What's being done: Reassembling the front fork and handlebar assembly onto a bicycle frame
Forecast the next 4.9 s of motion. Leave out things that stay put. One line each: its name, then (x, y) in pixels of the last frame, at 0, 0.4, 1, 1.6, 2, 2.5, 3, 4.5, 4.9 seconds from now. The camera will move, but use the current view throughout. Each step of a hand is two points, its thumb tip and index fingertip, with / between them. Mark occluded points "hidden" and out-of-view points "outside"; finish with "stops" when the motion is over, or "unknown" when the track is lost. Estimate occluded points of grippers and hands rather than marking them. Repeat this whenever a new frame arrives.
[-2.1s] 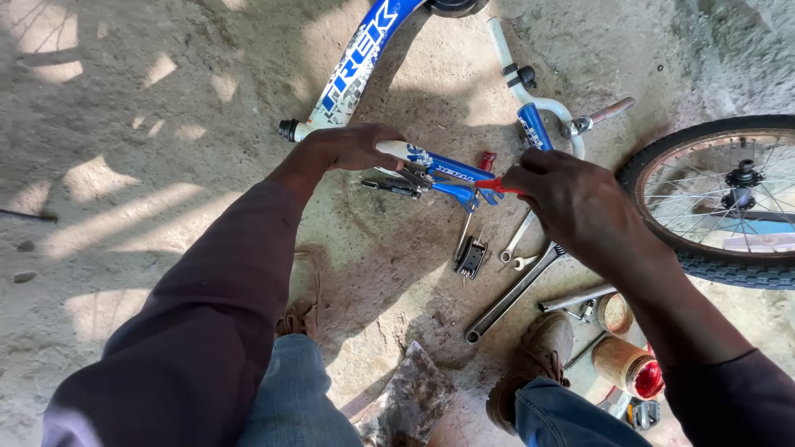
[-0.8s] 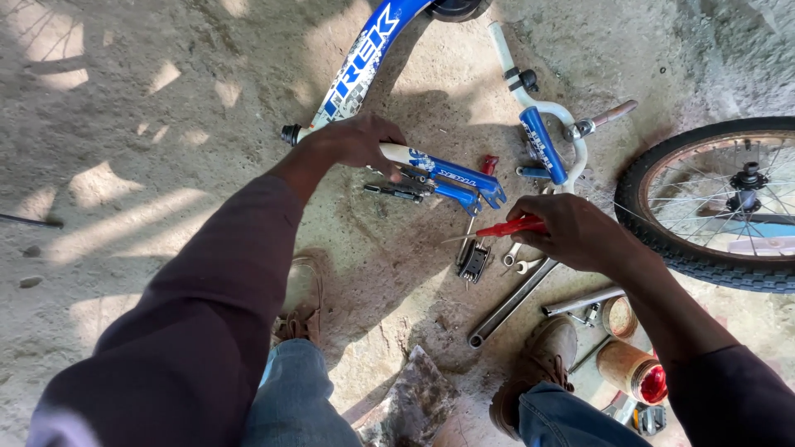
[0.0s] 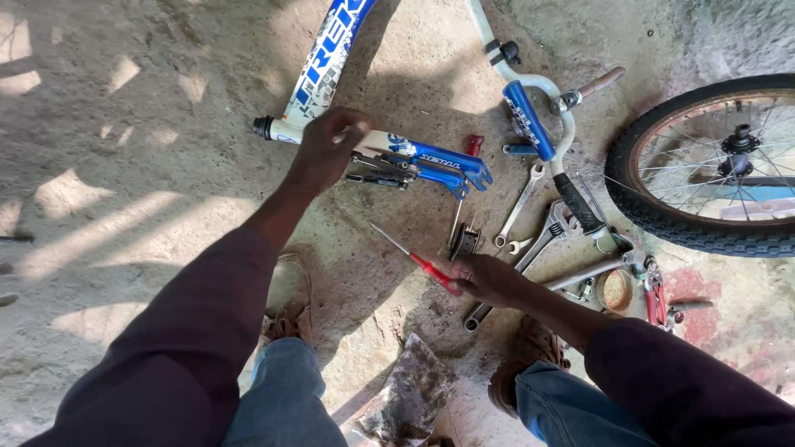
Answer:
folding hex key multi-tool: (463, 243) (469, 241) (432, 222) (445, 202) (442, 212) (447, 213) (440, 215) (424, 167) (425, 158)
left hand: (364, 125)/(369, 119) (320, 155)/(337, 182) (412, 219)/(414, 215) (428, 207)/(420, 191) (440, 226)/(444, 164) (416, 203)/(416, 201) (416, 191)/(424, 184) (388, 171)/(399, 168) (389, 168)/(399, 163)
right hand: (455, 286)/(459, 277) (451, 247)/(481, 235) (434, 242)/(440, 196) (446, 209)/(440, 173) (446, 212)/(440, 183) (443, 213)/(440, 190) (427, 203)/(431, 205) (430, 180)/(426, 173) (423, 177)/(421, 174)

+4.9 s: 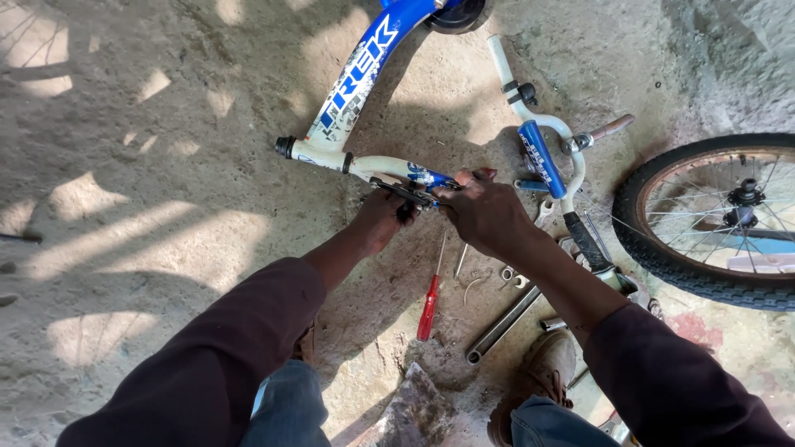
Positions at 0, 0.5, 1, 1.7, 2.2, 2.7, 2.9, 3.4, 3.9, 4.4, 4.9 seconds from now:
blue and white Trek bicycle frame with fork: (356, 78) (367, 75) (379, 74) (378, 75) (372, 76) (372, 77) (372, 76) (364, 76) (344, 81) (351, 83) (354, 81)
folding hex key multi-tool: (452, 192) (466, 194) (446, 208) (459, 207) (462, 200) (460, 209) (459, 208) (449, 193) (443, 192) (448, 201) (449, 204)
right hand: (442, 208)/(440, 204) (456, 198)/(458, 191) (437, 208)/(439, 203) (449, 215)/(451, 198) (452, 217)/(445, 193) (460, 223)/(446, 201) (456, 221)/(442, 198) (447, 194)/(443, 200) (449, 197)/(436, 204) (453, 216)/(442, 202) (451, 219)/(441, 201)

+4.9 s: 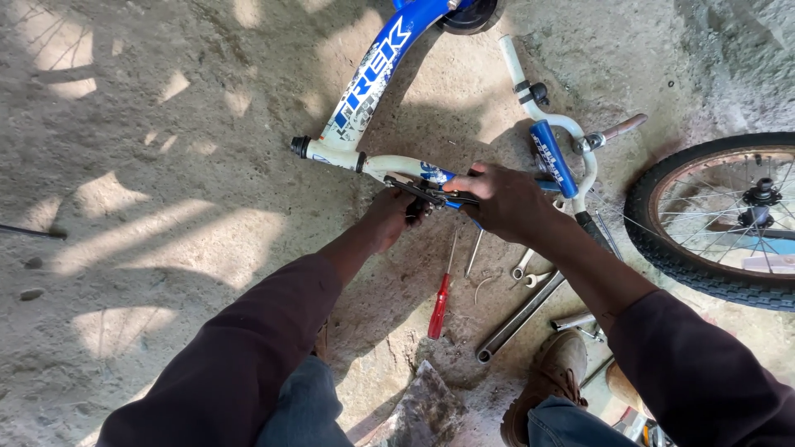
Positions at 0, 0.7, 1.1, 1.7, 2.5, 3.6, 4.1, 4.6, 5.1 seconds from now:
blue and white Trek bicycle frame with fork: (373, 76) (373, 75) (373, 75) (372, 76) (373, 76) (379, 76) (371, 78) (390, 51) (430, 70)
folding hex key multi-tool: (462, 197) (462, 184) (460, 192) (461, 189) (456, 194) (466, 200) (455, 202) (505, 187) (537, 228)
left hand: (412, 194)/(423, 196) (416, 195)/(427, 194) (417, 194)/(428, 194) (417, 194)/(424, 194) (416, 195)/(425, 194) (408, 189)/(414, 195) (343, 143)/(343, 156) (364, 128)/(349, 117) (421, 143)/(391, 136)
right hand: (464, 212)/(455, 194) (464, 205)/(452, 198) (453, 202)/(449, 195) (461, 190)/(466, 184) (449, 219)/(446, 176) (461, 210)/(473, 206) (448, 214)/(443, 189) (493, 203)/(493, 178) (527, 243)/(520, 217)

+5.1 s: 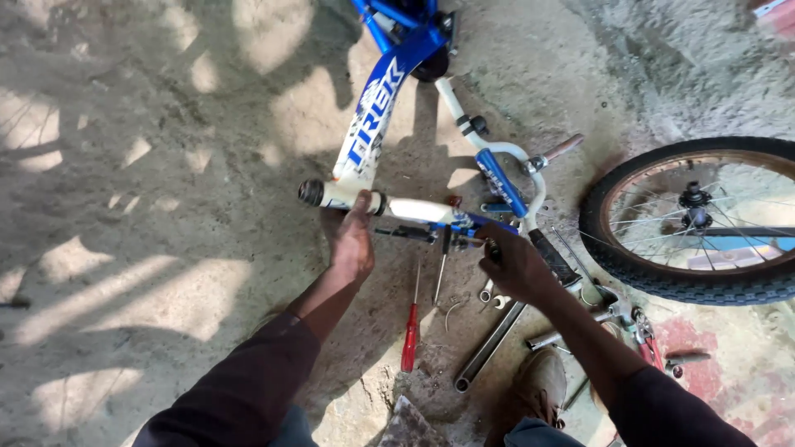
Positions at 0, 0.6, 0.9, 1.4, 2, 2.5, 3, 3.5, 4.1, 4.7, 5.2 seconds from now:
blue and white Trek bicycle frame with fork: (375, 114) (382, 94) (469, 59) (530, 66) (532, 99) stops
folding hex key multi-tool: (491, 248) (480, 264) (499, 253) (529, 250) (543, 250) (539, 251) (540, 251) (540, 253) (467, 300) (405, 241) (425, 235)
left hand: (370, 182)/(344, 177) (360, 177)/(355, 172) (468, 158)/(450, 159) (557, 189)/(525, 168) (489, 285)/(484, 266) (496, 250)/(492, 254) (494, 250)/(493, 256) (494, 252)/(492, 256) (448, 273)/(442, 299) (423, 236)/(420, 227) (436, 243)/(442, 229)
right hand: (483, 264)/(474, 240) (469, 268)/(453, 240) (483, 260)/(473, 250) (500, 256)/(498, 251) (514, 256)/(510, 254) (514, 257)/(509, 256) (516, 252)/(515, 252) (517, 253)/(515, 252) (454, 304)/(457, 298) (465, 249)/(472, 228) (456, 243)/(456, 252)

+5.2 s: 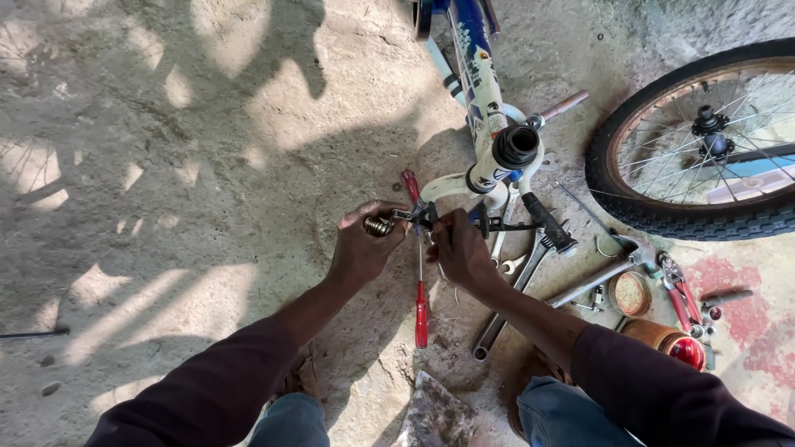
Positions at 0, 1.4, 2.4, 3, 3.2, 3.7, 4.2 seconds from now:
blue and white Trek bicycle frame with fork: (476, 65) (476, 65) (467, 68) (570, 104) (572, 99) (558, 103) (558, 106)
long red-handled screwdriver: (421, 291) (421, 291) (402, 292) (375, 271) (393, 273) (382, 258) (382, 251)
folding hex key multi-tool: (379, 225) (363, 253) (341, 274) stops
left hand: (404, 227)/(408, 212) (378, 259)/(361, 236) (399, 332)/(407, 321) (383, 311)/(380, 295) (378, 309)/(391, 292) (358, 285)/(367, 259) (360, 273)/(368, 251)
right hand: (432, 223)/(435, 231) (420, 312)/(428, 332) (471, 156)/(490, 139) (623, 145)/(639, 148) (644, 151)/(657, 153) (619, 174)/(618, 165) (641, 161)/(622, 169)

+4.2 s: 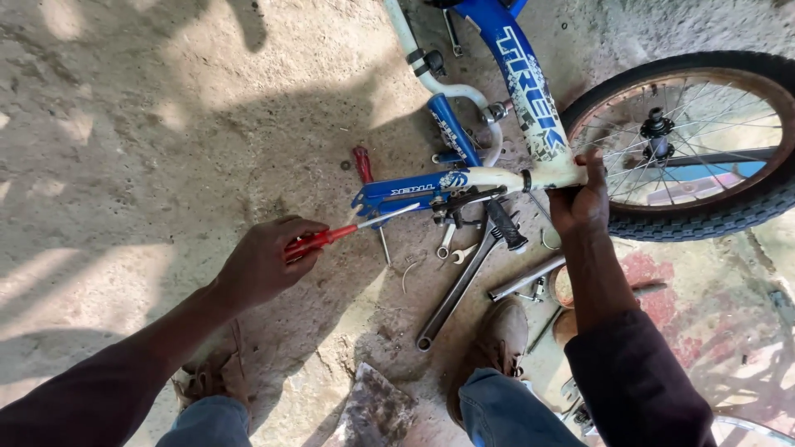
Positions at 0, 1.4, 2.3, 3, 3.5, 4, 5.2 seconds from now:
long red-handled screwdriver: (342, 231) (379, 136) (429, 115) (417, 114) (413, 116) (412, 112) (393, 113)
left hand: (314, 255)/(324, 231) (384, 120)/(370, 106) (429, 161)/(437, 166) (429, 156)/(434, 163) (430, 157)/(436, 164) (428, 160)/(435, 159) (424, 147)/(431, 154)
right hand: (599, 153)/(581, 160) (544, 142)/(523, 149) (399, 85)/(407, 51) (380, 84)/(381, 40) (375, 86)/(373, 45) (377, 82)/(371, 36) (349, 80)/(335, 52)

